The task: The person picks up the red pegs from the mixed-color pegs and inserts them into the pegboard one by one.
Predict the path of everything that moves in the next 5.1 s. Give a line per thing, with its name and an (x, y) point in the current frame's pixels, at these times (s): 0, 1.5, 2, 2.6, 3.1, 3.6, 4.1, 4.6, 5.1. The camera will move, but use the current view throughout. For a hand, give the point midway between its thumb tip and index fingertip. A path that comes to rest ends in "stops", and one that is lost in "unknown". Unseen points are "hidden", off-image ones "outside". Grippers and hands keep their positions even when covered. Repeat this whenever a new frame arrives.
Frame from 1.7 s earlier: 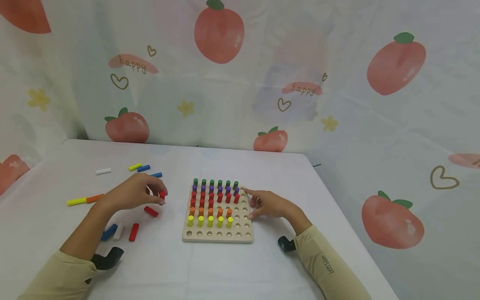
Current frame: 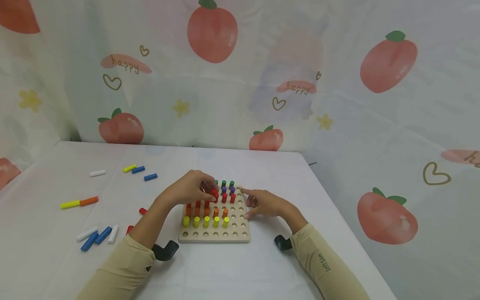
red peg: (215, 194) (217, 202) stops
left hand: (226, 195) (228, 204) (229, 204) (229, 205) (229, 205) (224, 202) (206, 201) (180, 207) (160, 211)

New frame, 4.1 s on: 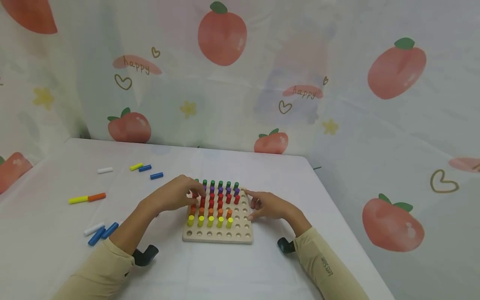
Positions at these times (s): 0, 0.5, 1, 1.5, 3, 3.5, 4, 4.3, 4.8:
red peg: (153, 211) (153, 211) (153, 211) (152, 212) (160, 205) (176, 193) (196, 190) (208, 190) (222, 192)
left hand: (211, 201) (186, 206) (165, 209) (159, 212) (173, 207) (187, 198) (208, 193) (219, 194) (233, 196)

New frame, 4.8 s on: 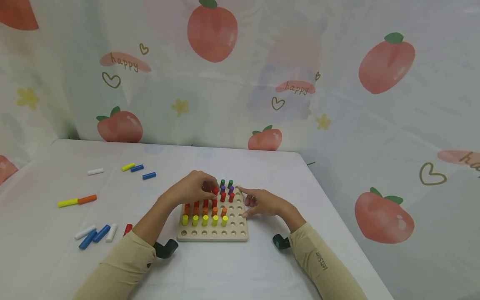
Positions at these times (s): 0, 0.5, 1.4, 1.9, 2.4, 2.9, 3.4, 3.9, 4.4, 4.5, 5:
red peg: (215, 191) (224, 194) (225, 200) stops
left hand: (227, 194) (235, 197) (235, 202) (234, 203) (234, 203) (234, 202) (219, 202) (195, 202) (170, 210) (165, 213) (145, 227)

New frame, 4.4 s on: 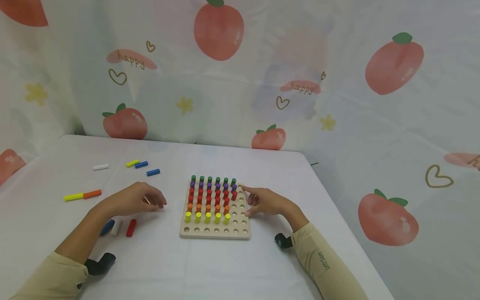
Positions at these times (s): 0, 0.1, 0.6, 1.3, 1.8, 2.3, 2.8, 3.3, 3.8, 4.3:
red peg: (131, 227) (131, 227) (131, 227) (132, 223) (141, 215) (146, 217) (152, 208) (174, 196) (193, 191) (208, 190)
left hand: (173, 207) (169, 210) (149, 223) (143, 222) (152, 212) (161, 217) (166, 209) (187, 199) (206, 194) (220, 192)

